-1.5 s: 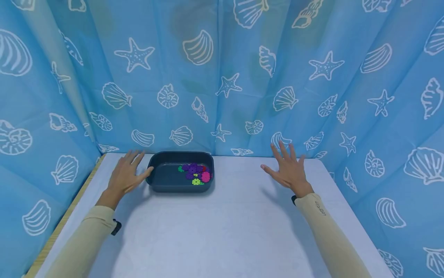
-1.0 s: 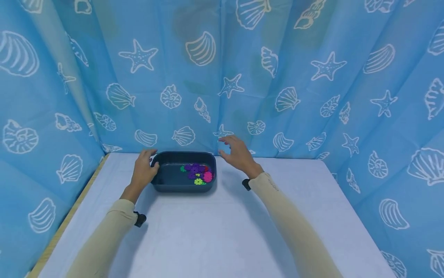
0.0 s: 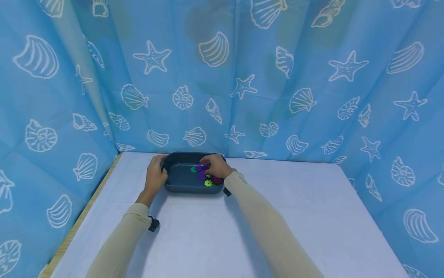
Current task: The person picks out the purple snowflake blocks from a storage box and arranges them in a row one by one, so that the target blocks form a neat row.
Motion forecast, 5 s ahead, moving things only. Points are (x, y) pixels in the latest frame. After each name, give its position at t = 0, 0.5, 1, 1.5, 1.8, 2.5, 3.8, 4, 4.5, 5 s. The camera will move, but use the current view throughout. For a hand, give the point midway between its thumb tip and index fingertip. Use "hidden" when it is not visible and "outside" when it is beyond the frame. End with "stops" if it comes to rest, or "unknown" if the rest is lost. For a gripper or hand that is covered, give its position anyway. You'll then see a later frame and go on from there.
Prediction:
purple snowflake block: hidden hidden (205, 165) (229, 156) (235, 165) (238, 172) hidden hidden hidden (238, 173)
purple snowflake block: hidden hidden hidden hidden hidden hidden hidden hidden (207, 167) (220, 155)
right hand: (207, 166) (205, 170) (207, 165) (229, 155) (235, 163) (239, 171) (208, 164) (210, 167) (211, 168) (219, 155)

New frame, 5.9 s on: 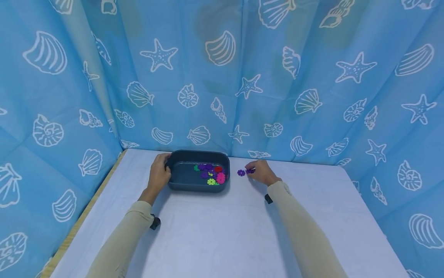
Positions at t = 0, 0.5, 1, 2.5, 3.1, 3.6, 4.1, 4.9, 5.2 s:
right hand: (249, 170) (249, 172) (248, 168) (207, 170) (206, 176) stops

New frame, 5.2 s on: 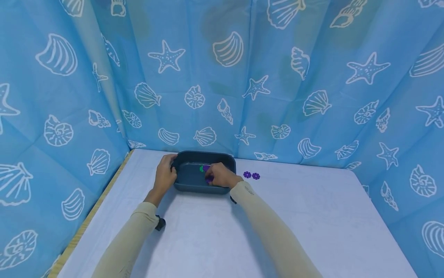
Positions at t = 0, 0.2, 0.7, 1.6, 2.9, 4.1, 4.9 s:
purple snowflake block: (210, 178) (211, 173) (242, 163) (265, 176) stops
right hand: (211, 179) (212, 173) (241, 163) (265, 175) (224, 159) (215, 171) (217, 164)

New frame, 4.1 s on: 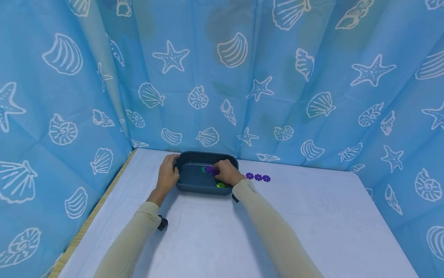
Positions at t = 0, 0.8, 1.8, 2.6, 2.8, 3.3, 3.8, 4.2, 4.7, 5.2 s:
purple snowflake block: (215, 171) (216, 168) (276, 175) (276, 179) stops
right hand: (217, 171) (219, 165) (276, 173) (276, 177) (276, 177) (253, 162) (222, 164) (221, 170) (221, 174) (222, 169)

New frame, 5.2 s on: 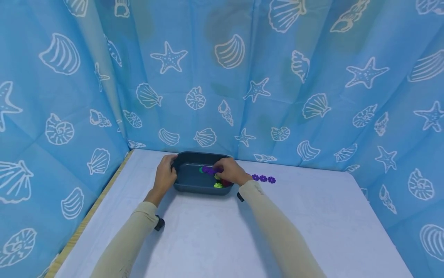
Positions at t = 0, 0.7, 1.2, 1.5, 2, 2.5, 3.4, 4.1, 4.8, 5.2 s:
purple snowflake block: (219, 170) (274, 170) (281, 178) stops
right hand: (219, 169) (271, 168) (278, 178) (279, 178) (279, 179) (271, 162) (224, 170) (222, 172) stops

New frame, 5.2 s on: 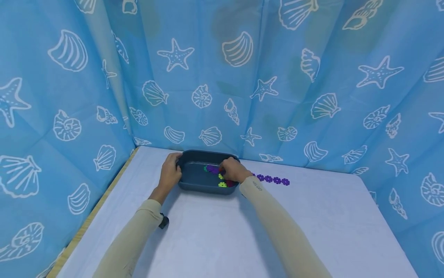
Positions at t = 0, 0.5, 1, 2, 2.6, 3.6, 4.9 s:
purple snowflake block: hidden hidden hidden (220, 169) (221, 162) (272, 164) (295, 182)
right hand: (225, 172) (222, 172) (222, 172) (221, 171) (222, 163) (271, 165) (292, 182)

